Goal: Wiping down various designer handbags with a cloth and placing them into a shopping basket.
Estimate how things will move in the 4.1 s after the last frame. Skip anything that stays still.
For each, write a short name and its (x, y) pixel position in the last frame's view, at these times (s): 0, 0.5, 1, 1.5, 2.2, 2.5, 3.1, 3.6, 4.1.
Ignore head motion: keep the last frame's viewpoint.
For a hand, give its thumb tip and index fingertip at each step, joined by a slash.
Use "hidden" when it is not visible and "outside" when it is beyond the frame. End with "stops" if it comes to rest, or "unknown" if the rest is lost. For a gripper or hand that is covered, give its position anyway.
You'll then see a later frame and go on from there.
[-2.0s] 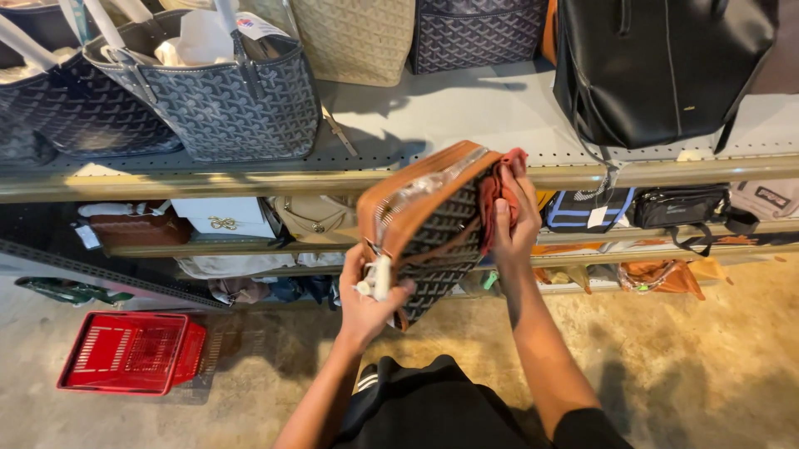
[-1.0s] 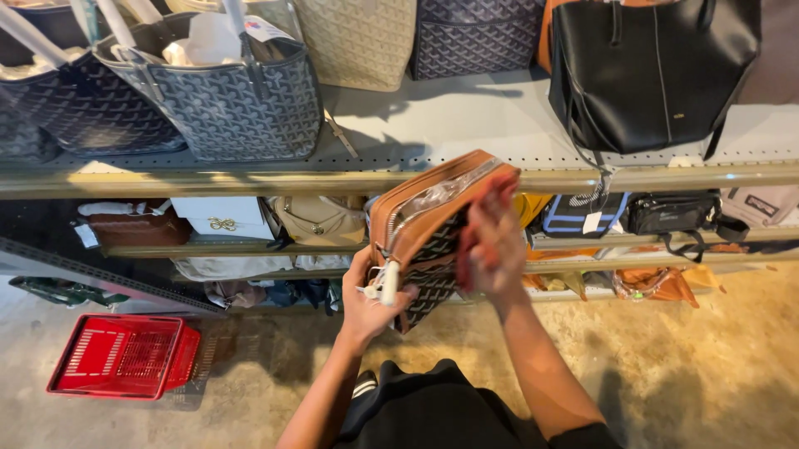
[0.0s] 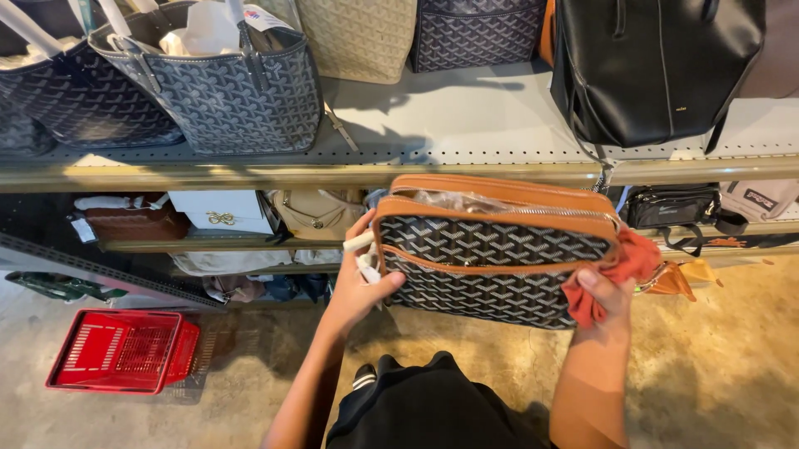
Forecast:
black patterned pouch with tan trim: (493, 253) (489, 284) (457, 288) (436, 312) (433, 317) (433, 295) (454, 254) (450, 245) (440, 238)
red cloth: (609, 274) (597, 313) (540, 341) (508, 359) (483, 301) (495, 292) (535, 310) (540, 302) (552, 246)
left hand: (407, 278)/(370, 209) (432, 296)/(390, 237) (476, 341)/(461, 263) (432, 346)/(457, 295) (409, 317)/(440, 319) (400, 269)/(415, 236) (353, 256)/(379, 232) (408, 272)/(368, 209) (387, 259)/(368, 217)
right hand: (581, 276)/(606, 244) (564, 322)/(590, 277) (516, 348)/(526, 309) (487, 374)/(489, 336) (504, 266)/(459, 266) (483, 270)/(481, 271) (522, 287)/(536, 294) (523, 278)/(540, 285) (548, 261)/(551, 221)

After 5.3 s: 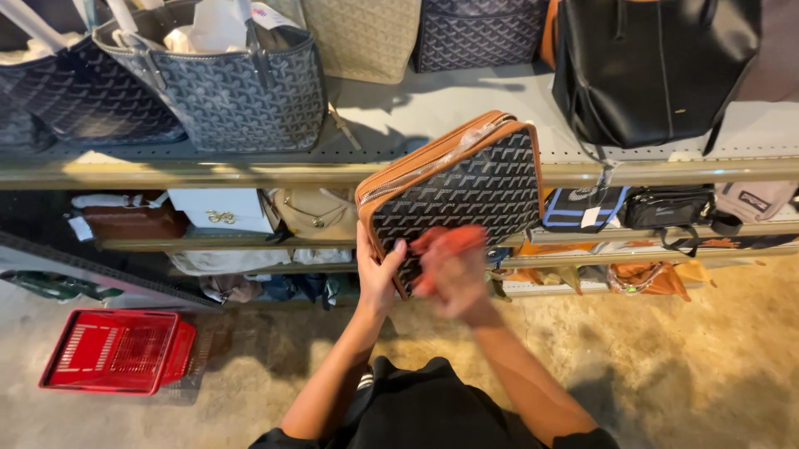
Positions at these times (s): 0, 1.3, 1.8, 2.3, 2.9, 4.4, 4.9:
black patterned pouch with tan trim: (452, 197) (417, 244) (412, 240) (411, 248) (426, 265) (432, 247) (423, 226)
red cloth: (447, 247) (499, 193) (498, 194) (479, 191) (471, 207) (506, 182) (495, 214)
left hand: (405, 248)/(375, 212) (396, 281)/(375, 258) (387, 282)/(367, 248) (401, 284)/(380, 248) (412, 296)/(396, 260) (405, 291)/(387, 260) (386, 274)/(370, 243)
right hand: (417, 285)/(420, 250) (469, 221)/(483, 184) (460, 227)/(466, 189) (448, 239)/(447, 200) (458, 239)/(454, 211) (493, 202)/(490, 182) (459, 247)/(466, 229)

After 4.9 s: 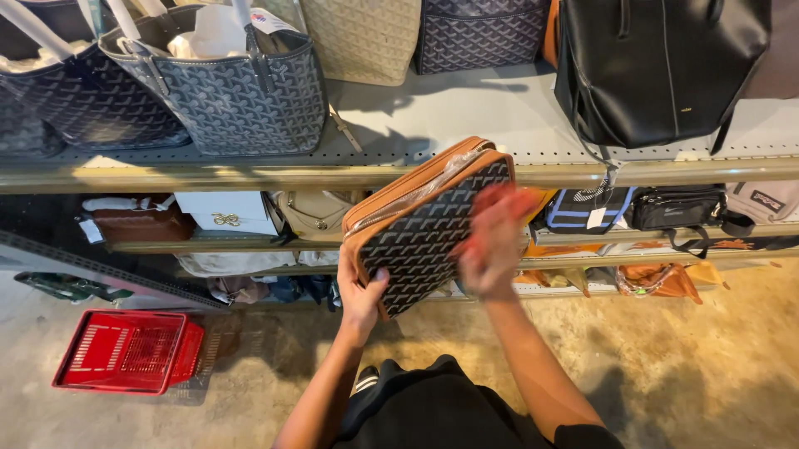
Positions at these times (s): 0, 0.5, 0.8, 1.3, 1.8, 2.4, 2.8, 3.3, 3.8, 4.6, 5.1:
black patterned pouch with tan trim: (424, 224) (427, 218) (419, 229) (433, 236) (440, 241) (448, 243) (437, 240) (448, 237) (466, 236) (415, 204) (404, 201)
red cloth: (497, 212) (440, 259) (500, 197) (522, 198) (531, 201) (537, 194) (508, 233) (527, 228) (529, 229) (426, 283) (432, 309)
left hand: (388, 273)/(372, 243) (382, 276)/(365, 244) (377, 284)/(356, 253) (401, 300)/(378, 267) (403, 300)/(382, 270) (417, 312)/(397, 279) (403, 305)/(381, 272) (420, 314)/(394, 291) (436, 319)/(408, 290) (383, 286)/(342, 259) (409, 289)/(356, 267)
right hand: (461, 246)/(468, 228) (416, 300)/(409, 278) (495, 206)/(514, 171) (521, 185)/(515, 160) (531, 198)/(521, 179) (540, 194)/(529, 178) (513, 233)/(522, 202) (500, 253)/(530, 211) (501, 255)/(534, 205) (403, 314)/(401, 287) (455, 243)/(431, 226)

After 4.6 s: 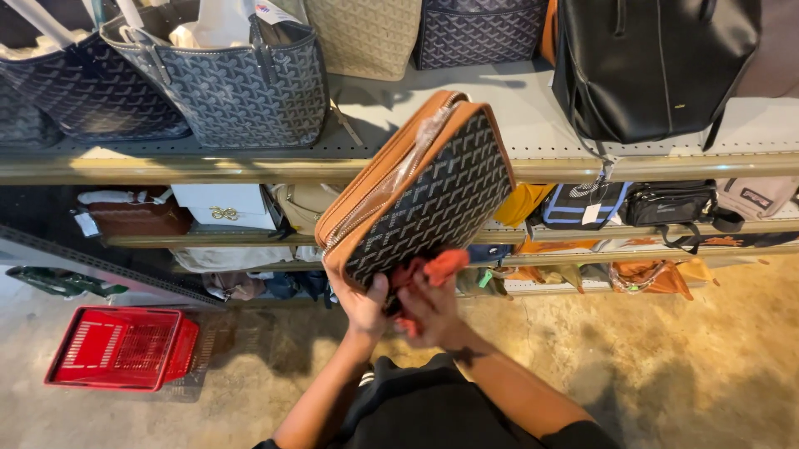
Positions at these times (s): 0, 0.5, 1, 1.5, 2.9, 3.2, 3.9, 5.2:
black patterned pouch with tan trim: (418, 197) (408, 194) (445, 215) (442, 223) (442, 217) (418, 198) (430, 208) (411, 198)
red cloth: (427, 277) (433, 302) (480, 266) (501, 234) (502, 193) (444, 256) (454, 254) (454, 275)
left hand: (384, 279)/(344, 251) (411, 281)/(358, 258) (433, 306)/(385, 278) (429, 312)/(386, 284) (445, 300)/(396, 272) (420, 293)/(373, 265) (407, 304)/(377, 272) (393, 308)/(360, 282)
right hand: (403, 308)/(402, 280) (457, 235)/(433, 220) (516, 210)/(473, 200) (526, 198)/(496, 187) (506, 240)/(492, 179) (427, 325)/(425, 260) (430, 308)/(426, 266) (425, 328)/(428, 288)

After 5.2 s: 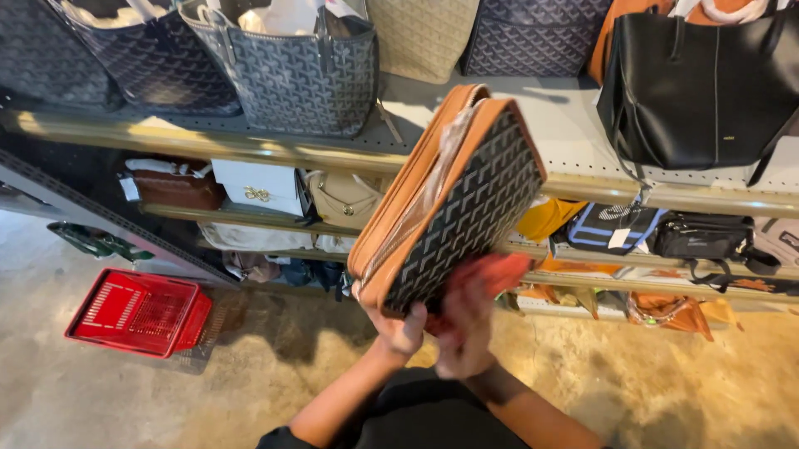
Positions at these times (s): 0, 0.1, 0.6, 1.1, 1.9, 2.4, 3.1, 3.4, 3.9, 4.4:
black patterned pouch with tan trim: (447, 202) (449, 198) (456, 208) (488, 241) (476, 227) (472, 238) (466, 194) (472, 177) (499, 173) (503, 68)
red cloth: (482, 282) (451, 299) (469, 313) (556, 262) (537, 265) (577, 176) (493, 294) (497, 314) (619, 299) (603, 124)
left hand: (418, 307)/(388, 279) (410, 304)/(377, 273) (431, 311)/(405, 282) (451, 325)/(439, 295) (444, 333)/(430, 301) (442, 331)/(405, 289) (481, 318)/(445, 256) (448, 320)/(460, 264) (387, 213)/(370, 185) (419, 125)/(402, 103)
right hand: (448, 331)/(455, 292) (429, 343)/(446, 307) (504, 257)/(468, 242) (614, 229)/(562, 209) (522, 283)/(544, 238) (522, 271)/(537, 181) (432, 326)/(492, 235) (440, 300)/(491, 253) (586, 273)/(612, 273) (575, 127)/(595, 113)

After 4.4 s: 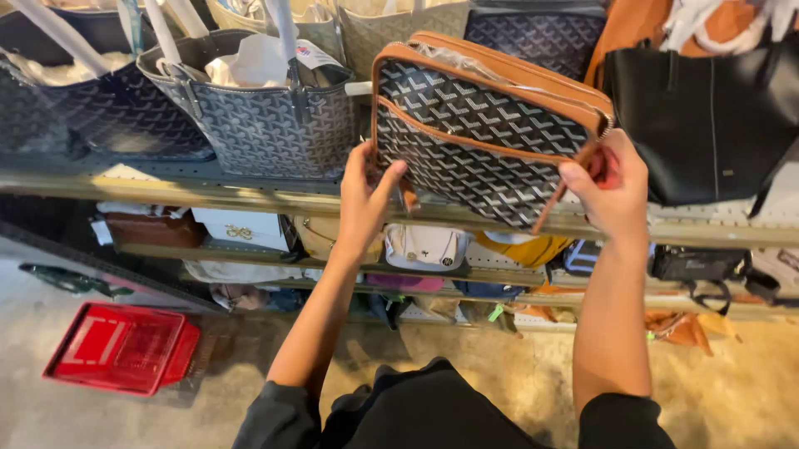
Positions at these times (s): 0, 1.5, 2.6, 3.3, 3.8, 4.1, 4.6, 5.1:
black patterned pouch with tan trim: (487, 131) (539, 90) (466, 108) (465, 103) (464, 107) (481, 108) (444, 79) (439, 76)
red cloth: (595, 166) (626, 142) (552, 145) (595, 119) (543, 163) (548, 165) (506, 152) (506, 131)
left hand: (402, 166)/(384, 140) (401, 138)/(394, 125) (386, 151)/(371, 116) (412, 172)/(402, 125) (414, 173)/(373, 133) (407, 164)/(379, 133) (411, 153)/(383, 109) (392, 142)/(377, 122)
right hand: (567, 168)/(588, 153) (618, 113)/(628, 103) (536, 118)/(541, 112) (590, 85)/(592, 78) (509, 147)/(520, 138) (507, 166)/(526, 127) (475, 139)/(485, 111) (479, 117)/(487, 90)

